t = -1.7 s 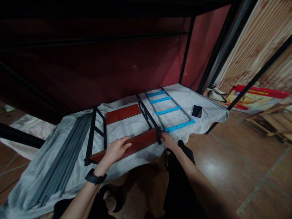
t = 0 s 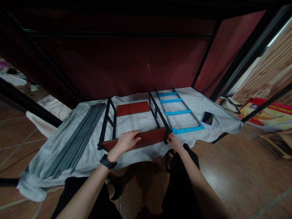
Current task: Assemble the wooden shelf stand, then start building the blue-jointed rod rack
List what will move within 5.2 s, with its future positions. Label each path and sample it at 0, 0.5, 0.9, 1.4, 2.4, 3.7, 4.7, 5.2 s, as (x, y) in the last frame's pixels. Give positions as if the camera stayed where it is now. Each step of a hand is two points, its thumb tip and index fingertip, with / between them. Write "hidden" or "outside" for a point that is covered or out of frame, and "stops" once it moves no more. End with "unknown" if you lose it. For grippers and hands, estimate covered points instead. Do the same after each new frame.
small metal screw: hidden hidden (100, 138) (100, 138) (100, 138) (100, 138) (95, 141) (112, 150)
left hand: (139, 138)/(139, 133) (97, 141)/(101, 139) (108, 160)/(111, 159) (109, 159)/(111, 157) (108, 158)/(111, 157) (108, 157)/(108, 158) (93, 144)/(96, 141) unknown

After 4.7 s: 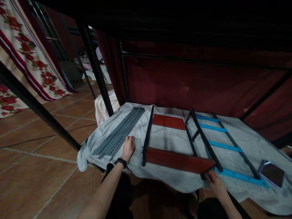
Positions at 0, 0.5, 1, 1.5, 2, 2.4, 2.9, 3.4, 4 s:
small metal screw: (135, 139) (152, 156) (193, 197) (233, 192) (225, 161) (225, 161) (225, 162) (221, 160) (218, 160)
right hand: (207, 176)/(205, 175) (213, 176)/(208, 171) (209, 205)/(197, 198) (245, 197)/(235, 192) (233, 160)/(227, 159) (235, 160)/(228, 160) (232, 161)/(226, 160) (225, 160)/(221, 160) (222, 159)/(218, 164)

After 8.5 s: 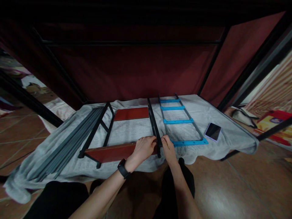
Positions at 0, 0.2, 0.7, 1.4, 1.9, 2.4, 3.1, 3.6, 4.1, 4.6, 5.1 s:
wooden shelf stand with black frame: (128, 133) (128, 133) (128, 133) (128, 133) (128, 134) (122, 136) (115, 139) (116, 140) (119, 138) (117, 138) (115, 139)
left hand: (154, 143)/(157, 141) (154, 143)/(156, 141) (154, 143)/(156, 141) (155, 144)/(157, 139) (61, 156)/(71, 158) (78, 152)/(77, 158) (77, 151)/(80, 159) (78, 152)/(81, 158) (81, 151)/(83, 158) (79, 153)/(81, 160) (76, 153)/(78, 161)

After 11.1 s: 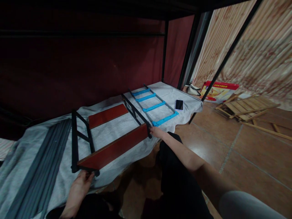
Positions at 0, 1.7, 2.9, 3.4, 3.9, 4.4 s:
left hand: (93, 173)/(91, 174) (93, 173)/(92, 174) (93, 174)/(94, 173) (93, 175)/(94, 176) (94, 176)/(97, 174) (92, 177)/(96, 178)

